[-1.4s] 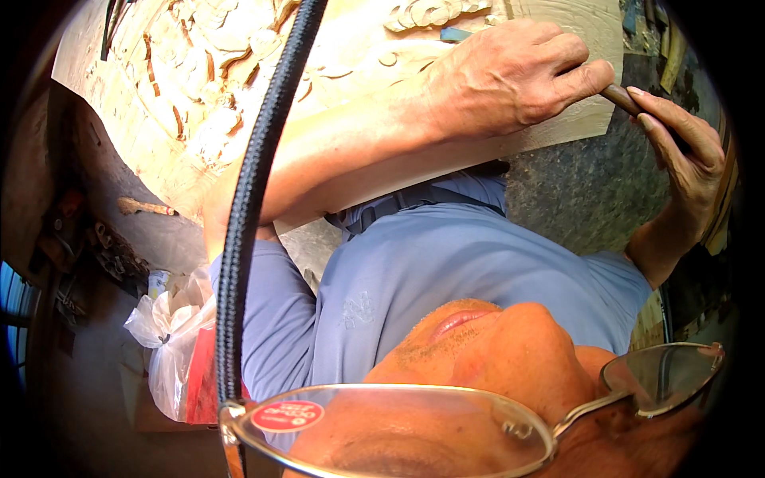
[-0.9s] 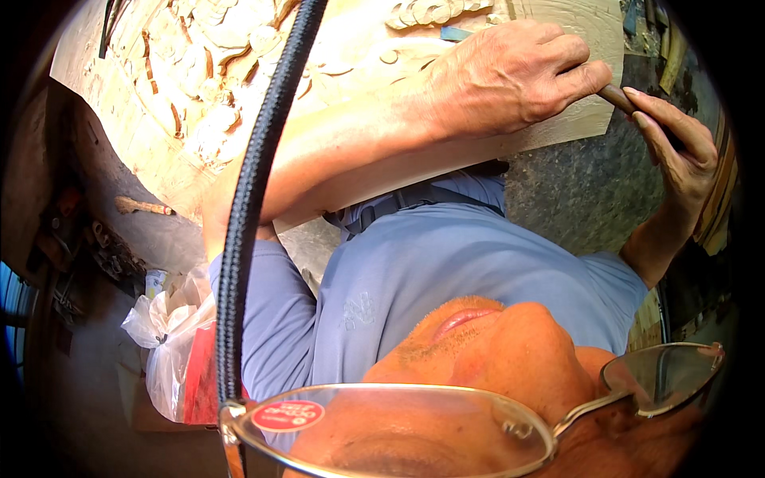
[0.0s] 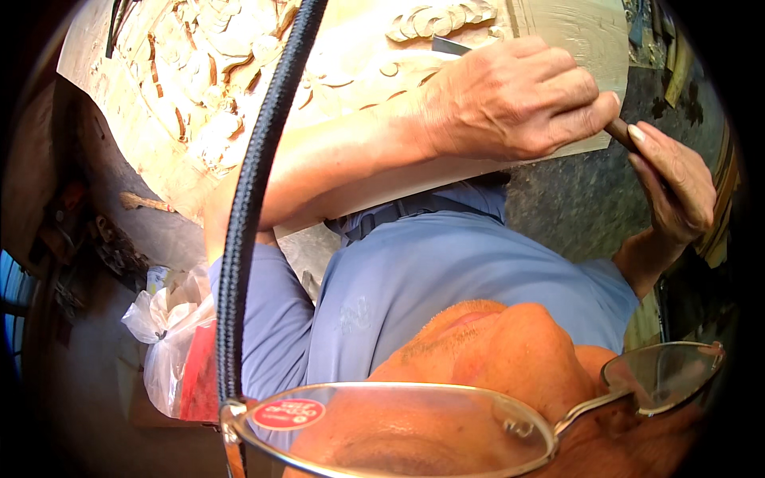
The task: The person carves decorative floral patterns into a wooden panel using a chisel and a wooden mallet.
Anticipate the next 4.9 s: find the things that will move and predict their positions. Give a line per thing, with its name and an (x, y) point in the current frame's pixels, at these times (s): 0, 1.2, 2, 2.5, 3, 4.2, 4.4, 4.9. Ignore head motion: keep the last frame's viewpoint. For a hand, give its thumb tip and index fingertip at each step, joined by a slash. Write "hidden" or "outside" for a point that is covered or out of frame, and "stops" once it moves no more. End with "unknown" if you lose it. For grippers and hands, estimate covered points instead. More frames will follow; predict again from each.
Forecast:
wide chisel with dark brown wooden handle: (617, 127) (613, 130) (606, 125) (609, 138) (611, 130) (631, 43) (642, 44) hidden
left hand: (569, 115)/(605, 103) (573, 130)/(596, 114) (565, 121)/(593, 111) (570, 133)/(602, 118) (577, 185)/(631, 181) (505, 136)/(523, 131) (442, 82)/(476, 65) (391, 53)/(416, 40)
right hand: (633, 145)/(639, 123) (636, 153)/(639, 130) (630, 147)/(636, 126) (630, 156)/(636, 136) (662, 170)/(667, 145) (637, 50)/(638, 36) (647, 61)/(651, 49) (639, 16)/(637, 3)

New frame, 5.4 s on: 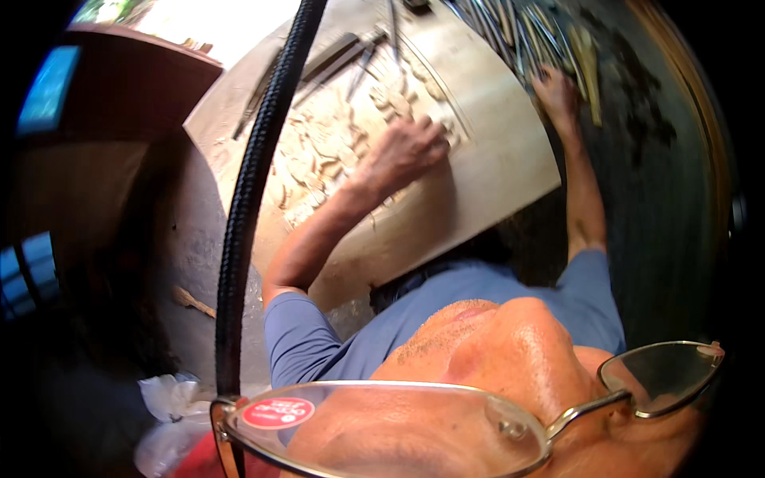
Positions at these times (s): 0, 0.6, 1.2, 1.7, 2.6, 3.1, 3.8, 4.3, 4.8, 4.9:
narrow chisel with light brown wooden handle: hidden hidden hidden hidden (524, 97) (544, 155) (529, 144) (521, 138) (519, 121) (520, 122)
left hand: (430, 150)/(440, 144) (466, 218)/(469, 213) (495, 217)/(502, 211) (500, 214)/(502, 210) (520, 164)/(524, 124) (532, 166)/(532, 148) (514, 150)/(509, 143) (511, 144)/(499, 140) (509, 128)/(497, 127) (509, 127)/(497, 126)
right hand: (541, 74)/(546, 64) (532, 60)/(540, 64) (537, 35)/(544, 36) (515, 6)/(519, 6) (518, 104)/(507, 97) (581, 178)/(561, 150) (558, 153)/(541, 133) (551, 143)/(532, 126) (551, 118)/(531, 105) (551, 119)/(531, 106)

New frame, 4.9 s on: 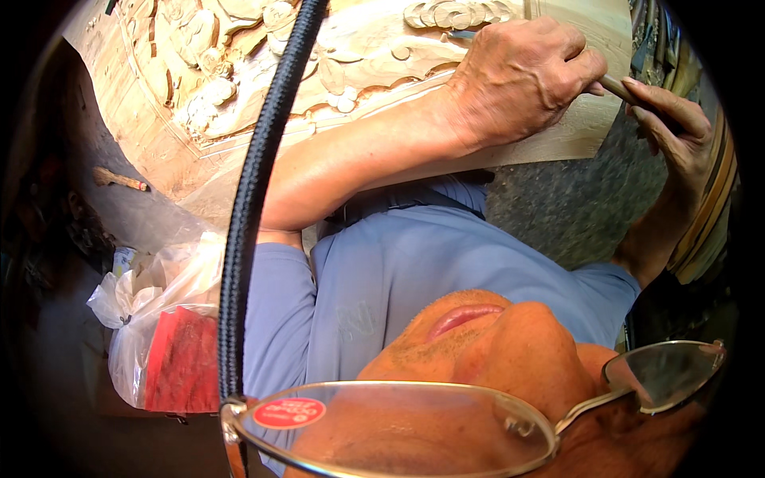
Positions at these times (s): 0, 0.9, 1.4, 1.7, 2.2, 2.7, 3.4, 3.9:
narrow chisel with light brown wooden handle: (610, 84) (605, 77) (604, 85) (605, 103) (615, 157) (610, 132) (607, 127) (605, 125)
left hand: (601, 90)/(584, 72) (591, 81)/(579, 70) (588, 87)/(573, 74) (585, 96)/(575, 87) (580, 136)/(602, 129) (582, 123)/(600, 114) (599, 140)/(581, 113) (593, 128)/(578, 108)

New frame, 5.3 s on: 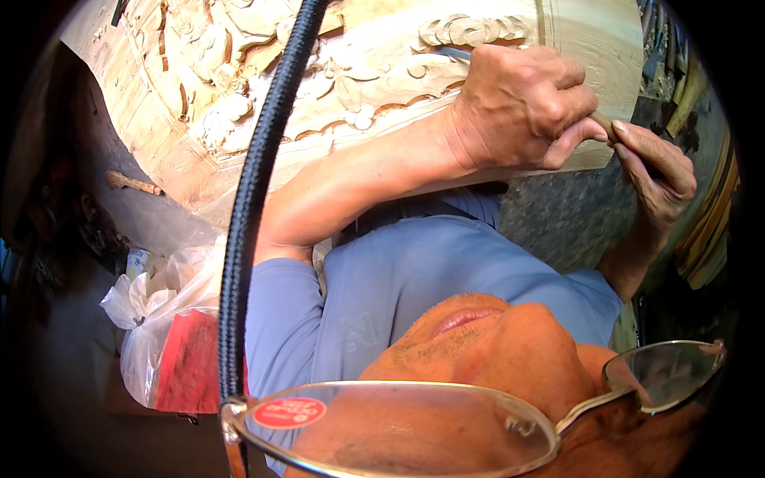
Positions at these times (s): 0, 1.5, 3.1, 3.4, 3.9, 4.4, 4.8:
narrow chisel with light brown wooden handle: (602, 122) (612, 132) (616, 127) (597, 157) (607, 157) (623, 116) (616, 97)
left hand: (596, 132)/(575, 112) (606, 144)/(586, 114) (612, 120)/(588, 105) (602, 170)/(567, 132) (604, 165)/(574, 129) (610, 119)/(603, 100) (609, 102)/(601, 85)
right hand: (620, 147)/(622, 124) (631, 155)/(632, 130) (637, 140)/(629, 111) (613, 179)/(620, 161) (619, 173)/(621, 149) (661, 137)/(648, 107) (657, 123)/(642, 97)

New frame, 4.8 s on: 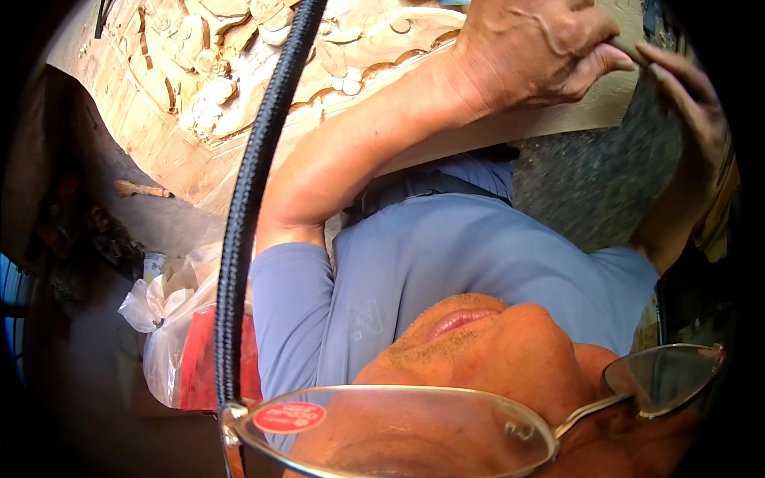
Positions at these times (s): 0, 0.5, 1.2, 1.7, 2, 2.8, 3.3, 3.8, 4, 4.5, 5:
narrow chisel with light brown wooden handle: (622, 48) (610, 122) (572, 117) (561, 129) (536, 153) (558, 144) (604, 179) (671, 64) (510, 38) (347, 116) (346, 114)
left hand: (615, 47)/(602, 29) (619, 118)/(572, 77) (564, 125)/(542, 88) (573, 122)/(530, 87) (560, 150)/(512, 103) (581, 135)/(545, 102) (594, 180)/(585, 126) (472, 62)/(462, 16) (462, 120)/(458, 62) (364, 197)/(367, 72) (390, 182)/(385, 83)
right hand: (666, 78)/(648, 51) (627, 147)/(630, 122) (588, 140)/(586, 110) (574, 155)/(570, 116) (536, 176)/(542, 136) (564, 170)/(569, 130) (589, 220)/(620, 177) (656, 48)/(641, 32) (483, 7)/outside (313, 161)/(315, 141) (316, 158)/(324, 141)

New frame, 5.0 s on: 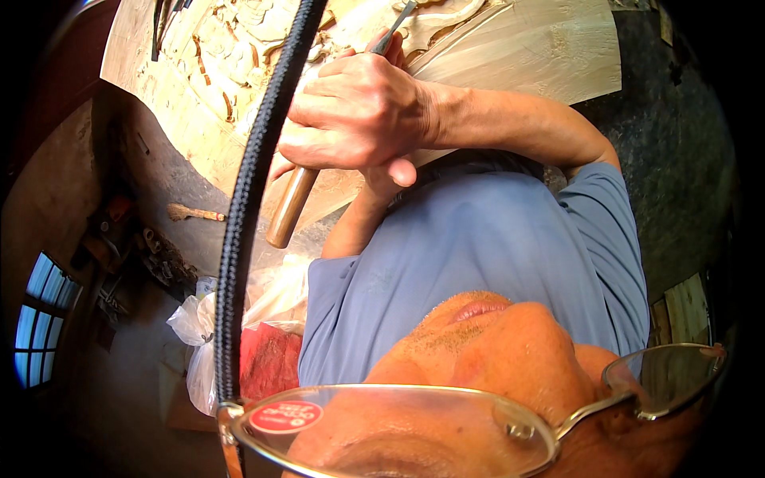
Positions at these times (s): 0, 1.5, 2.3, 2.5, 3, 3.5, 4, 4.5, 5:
left hand: (403, 183)/(387, 77) outside outside outside (471, 5)/outside (466, 11)/outside (462, 3)/outside outside outside

